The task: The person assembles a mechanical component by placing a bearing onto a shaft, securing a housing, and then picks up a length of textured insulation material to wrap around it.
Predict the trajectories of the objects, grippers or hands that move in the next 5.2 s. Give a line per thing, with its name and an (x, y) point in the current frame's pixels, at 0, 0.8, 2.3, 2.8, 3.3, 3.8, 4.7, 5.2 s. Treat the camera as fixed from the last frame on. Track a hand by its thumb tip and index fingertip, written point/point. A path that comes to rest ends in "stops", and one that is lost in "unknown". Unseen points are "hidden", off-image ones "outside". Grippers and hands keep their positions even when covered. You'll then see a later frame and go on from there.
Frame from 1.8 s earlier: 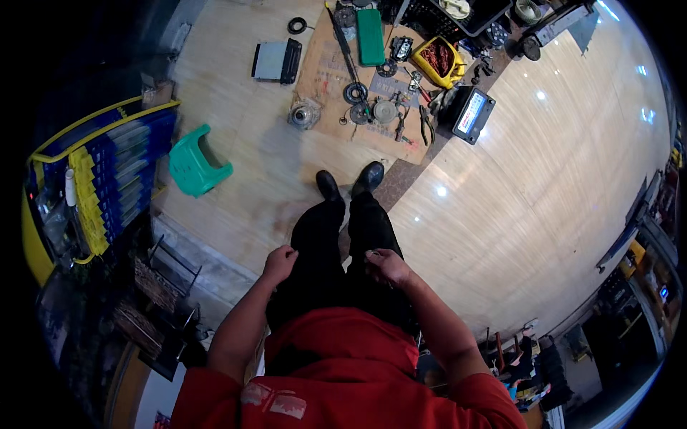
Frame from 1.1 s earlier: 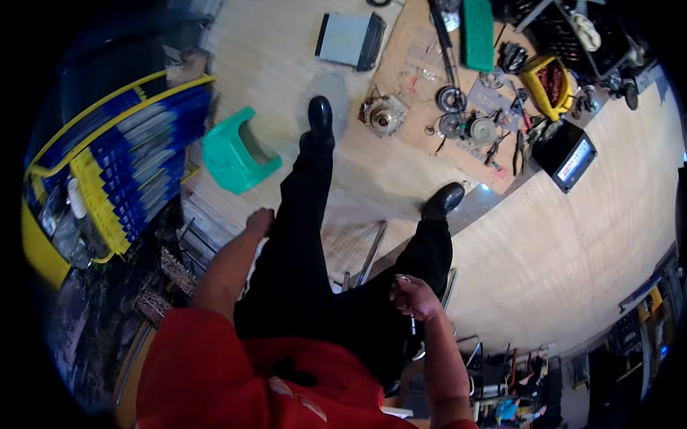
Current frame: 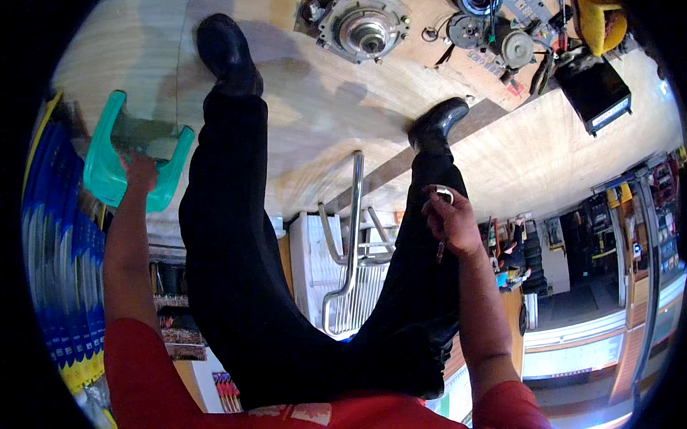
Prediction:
green plastic stool: (131, 159) (301, 170) (318, 187) stops
chrome socket wrench: (442, 212) (459, 183) (488, 265) (481, 268) (363, 173) (336, 202) (352, 258) (394, 224)
left hand: (153, 171)/(146, 160) (279, 164)/(277, 149) (192, 107)/(190, 102) (155, 265)/(146, 262) (204, 251)/(195, 255) (201, 251)/(192, 254) (237, 287)/(233, 275) outside
right hand: (433, 194)/(426, 193) (448, 174)/(442, 164) (470, 271)/(473, 257) (462, 272)/(468, 253) (352, 184)/(358, 176) (319, 203)/(325, 196) (346, 265)/(355, 261) (378, 232)/(383, 224)

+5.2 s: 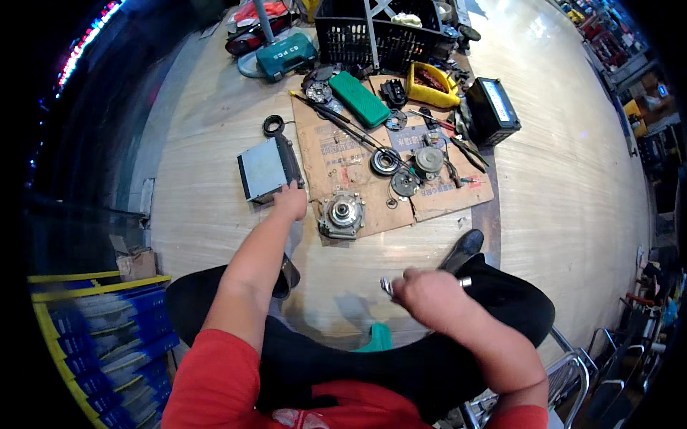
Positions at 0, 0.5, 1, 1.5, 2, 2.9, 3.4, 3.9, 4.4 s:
chrome socket wrench: (413, 285) (424, 298) (402, 299) (386, 277) (405, 269) (382, 259) (389, 235) (381, 211) (360, 215)
grey and black car stereo: (269, 168) (247, 161) (235, 156) stops
left hand: (298, 208)/(297, 196) (261, 196)/(263, 182) (295, 238)/(303, 209) (301, 262)/(308, 233) (339, 297)/(347, 275) (344, 291)/(340, 279) (303, 228)/(301, 213) (312, 224)/(313, 208) (315, 224)/(316, 208)
right hand: (404, 299)/(407, 293) (417, 307)/(415, 305) (385, 318)/(394, 311) (385, 288)/(392, 283) (396, 276)/(409, 278) (374, 264)/(385, 266) (383, 240)/(389, 243) (375, 212)/(375, 222) (353, 221)/(360, 221)

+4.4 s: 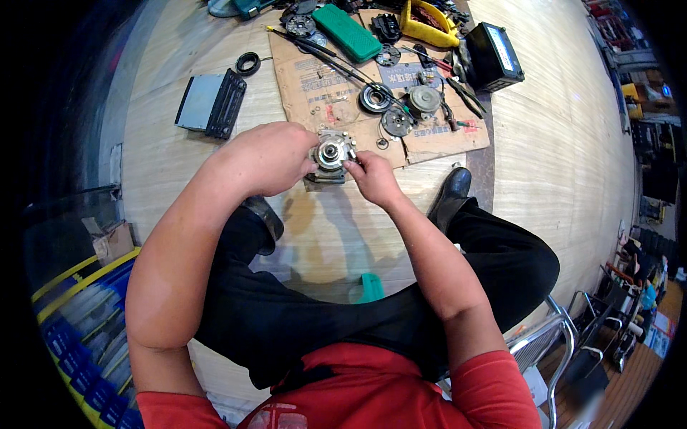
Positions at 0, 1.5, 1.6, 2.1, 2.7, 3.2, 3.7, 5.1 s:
chrome socket wrench: (353, 158) (354, 171) (360, 170) (364, 162) (374, 157) (362, 158) (358, 156) (351, 163)
left hand: (306, 171)/(307, 151) (289, 109)/(290, 82) (291, 108)/(292, 82) (299, 115)/(299, 89) (297, 119)/(295, 92) (296, 122)/(295, 96) (288, 132)/(290, 104) (306, 130)/(306, 102)
right hand: (346, 164)/(353, 165) (355, 173)/(351, 164) (355, 172)/(353, 164) (359, 168)/(352, 155) (362, 156)/(357, 160) (363, 166)/(358, 157) (355, 163)/(356, 159) (348, 172)/(354, 168)

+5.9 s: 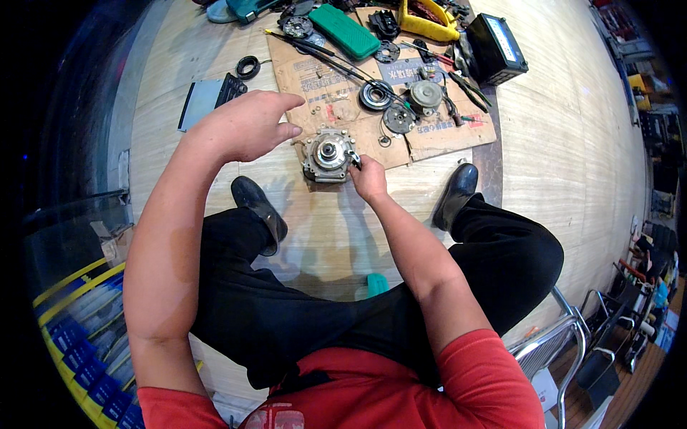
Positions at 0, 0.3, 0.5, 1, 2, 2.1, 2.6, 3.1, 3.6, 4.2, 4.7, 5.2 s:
chrome socket wrench: (355, 161) (357, 162) (354, 160) (355, 160) (352, 150) (344, 150) (333, 149) (331, 147) (362, 141) (351, 164) stops
right hand: (349, 170)/(357, 167) (350, 170)/(358, 168) (348, 169)/(357, 166) (348, 169)/(357, 167) (349, 158)/(352, 152) (344, 157)/(346, 151) (326, 162)/(332, 143) (326, 160)/(330, 145) (349, 146)/(355, 143) (347, 171)/(353, 166) stops

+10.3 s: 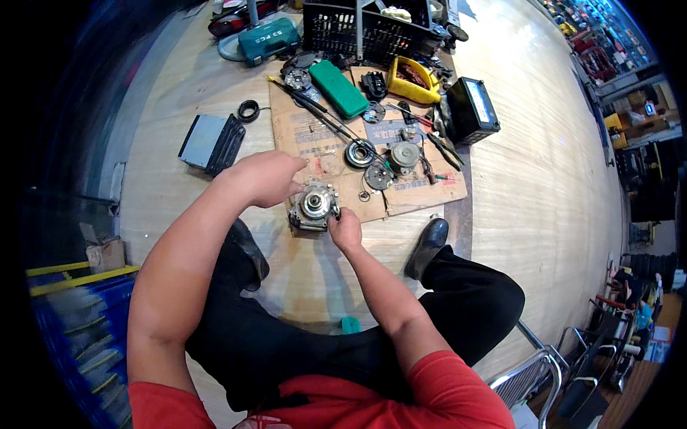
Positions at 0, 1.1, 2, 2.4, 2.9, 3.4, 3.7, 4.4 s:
chrome socket wrench: (336, 211) (335, 212) (335, 213) (346, 203) (345, 187) (347, 183) (367, 195) (353, 181)
left hand: (297, 191)/(298, 168) (296, 191)/(298, 167) (295, 191)/(296, 166) (293, 189)/(295, 165) (284, 199)/(288, 175) (296, 197)/(302, 173) (309, 184)/(313, 162) (303, 182)/(300, 170)
right hand: (331, 217)/(340, 217) (333, 218)/(339, 218) (333, 218)/(339, 219) (342, 208)/(346, 210) (338, 181)/(340, 187) (341, 171)/(341, 179) (363, 186)/(363, 193) (348, 178)/(349, 185)

